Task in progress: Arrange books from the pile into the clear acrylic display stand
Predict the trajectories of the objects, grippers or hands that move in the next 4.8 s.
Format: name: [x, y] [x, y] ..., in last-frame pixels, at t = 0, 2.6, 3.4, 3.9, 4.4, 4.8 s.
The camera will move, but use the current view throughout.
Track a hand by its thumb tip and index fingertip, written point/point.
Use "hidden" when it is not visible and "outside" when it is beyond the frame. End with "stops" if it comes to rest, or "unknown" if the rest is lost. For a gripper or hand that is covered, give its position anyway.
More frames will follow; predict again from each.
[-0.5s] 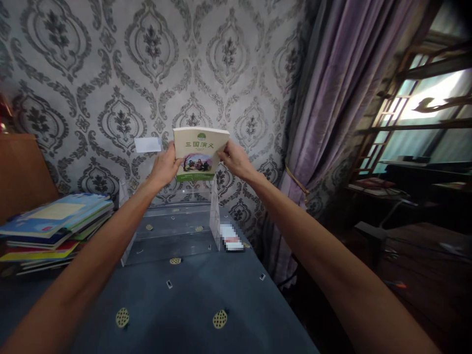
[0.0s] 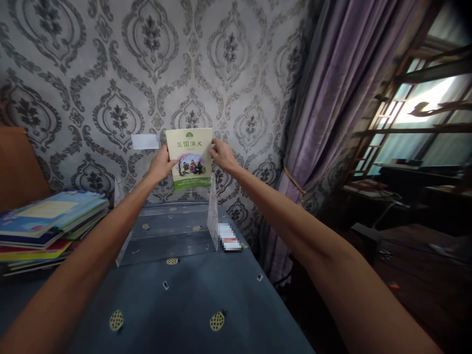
blue fairy tale book: [49, 209] [49, 209] [49, 209] [44, 210] [29, 221] [36, 274]
left hand: [176, 161]/[173, 151] [177, 165]/[177, 161] [94, 210]/[92, 200] [52, 232]/[56, 217] [31, 242]/[46, 236] [75, 264]/[84, 253]

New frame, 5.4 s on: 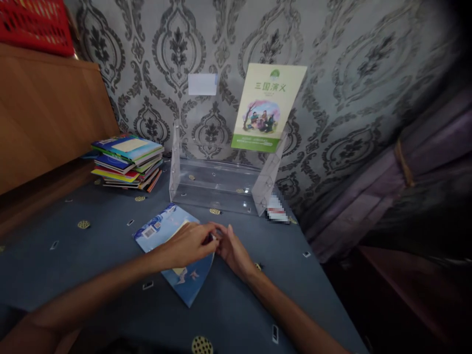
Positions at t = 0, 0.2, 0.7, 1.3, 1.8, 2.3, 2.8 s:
blue fairy tale book: [179, 249] [181, 249] [185, 249] [195, 249] [197, 249] [207, 244] [209, 241]
left hand: [215, 240]/[220, 238] [216, 242]/[226, 228] [185, 217]/[187, 209] [185, 214]/[181, 220] [186, 214]/[178, 218] [183, 209]/[184, 215] [188, 229]/[191, 223]
right hand: [228, 224]/[206, 225] [216, 233]/[211, 224] [215, 234]/[215, 218] [228, 224]/[225, 216] [231, 222]/[226, 218] [242, 218]/[237, 216] [245, 218]/[239, 216]

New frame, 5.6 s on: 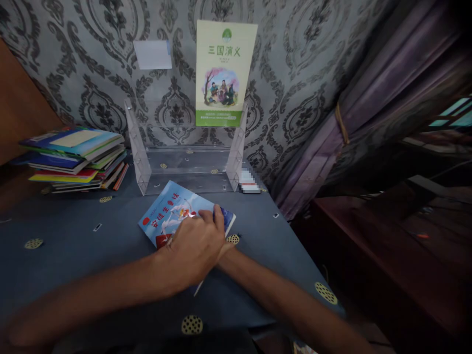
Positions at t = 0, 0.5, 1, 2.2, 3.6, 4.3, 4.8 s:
blue fairy tale book: [188, 226] [191, 236] [188, 251] [173, 243] [168, 232] stops
left hand: [229, 238]/[224, 215] [190, 225]/[191, 211] [169, 228]/[169, 212] [185, 212]/[188, 201] [206, 251]/[204, 229] [205, 244]/[205, 234] [204, 244]/[204, 233]

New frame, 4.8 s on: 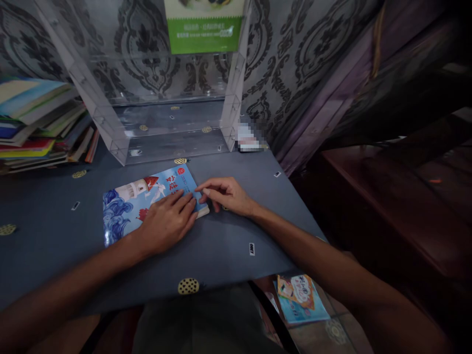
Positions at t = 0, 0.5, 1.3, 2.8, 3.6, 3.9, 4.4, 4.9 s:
blue fairy tale book: [153, 205] [152, 206] [156, 219] [153, 213] stops
left hand: [196, 213]/[197, 201] [196, 220]/[196, 199] [190, 209]/[183, 190] [174, 263]/[180, 239] [168, 257]/[183, 241] [173, 262]/[179, 241] [169, 259]/[180, 241] [172, 272]/[189, 256]
right hand: [200, 192]/[192, 193] [202, 218]/[197, 206] [196, 180]/[188, 176] [199, 250]/[184, 251] [198, 248]/[180, 250] [199, 259]/[183, 258] [192, 233]/[178, 234] [174, 193]/[173, 174]

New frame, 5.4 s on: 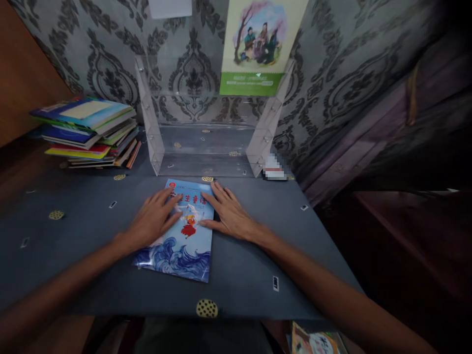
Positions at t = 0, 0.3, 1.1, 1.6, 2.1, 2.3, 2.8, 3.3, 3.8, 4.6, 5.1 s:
blue fairy tale book: [180, 226] [181, 225] [190, 226] [208, 217] [210, 228] [210, 229] [214, 227] [214, 227] [214, 227] [214, 227] [205, 229]
left hand: [181, 214]/[183, 200] [174, 197]/[171, 179] [175, 188]/[178, 186] [185, 174]/[190, 174] [194, 182]/[194, 184] [196, 190]/[193, 181] [197, 196]/[197, 185] [227, 200]/[234, 191] [230, 202]/[238, 197] [217, 287]/[239, 287] [193, 195]/[200, 186]
right hand: [198, 225]/[201, 194] [199, 228]/[201, 196] [202, 220]/[208, 185] [224, 197]/[217, 192] [236, 188]/[232, 191] [232, 191]/[232, 188] [243, 191]/[237, 180] [249, 186]/[242, 176] [246, 184]/[239, 178] [244, 186]/[237, 181] [210, 208]/[205, 206]

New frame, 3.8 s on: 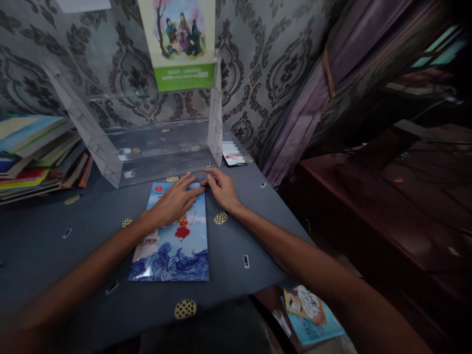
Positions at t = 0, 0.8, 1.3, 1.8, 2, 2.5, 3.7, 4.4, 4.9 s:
blue fairy tale book: [173, 228] [173, 228] [172, 231] [171, 229] [171, 229] [171, 229] [158, 228] [158, 226] [161, 229]
left hand: [195, 198]/[204, 190] [190, 285]/[210, 277] [157, 200]/[164, 189] [155, 198]/[164, 187] [156, 198]/[163, 187] [172, 220]/[181, 211] [167, 255]/[174, 251] [174, 261]/[174, 234] [151, 232]/[149, 210]
right hand: [207, 176]/[201, 172] [206, 179]/[199, 175] [175, 209]/[171, 208] [127, 307]/[121, 271] [149, 256]/[145, 232] [183, 203]/[179, 190] [143, 221]/[134, 214] [163, 214]/[157, 200] [155, 279]/[139, 272]

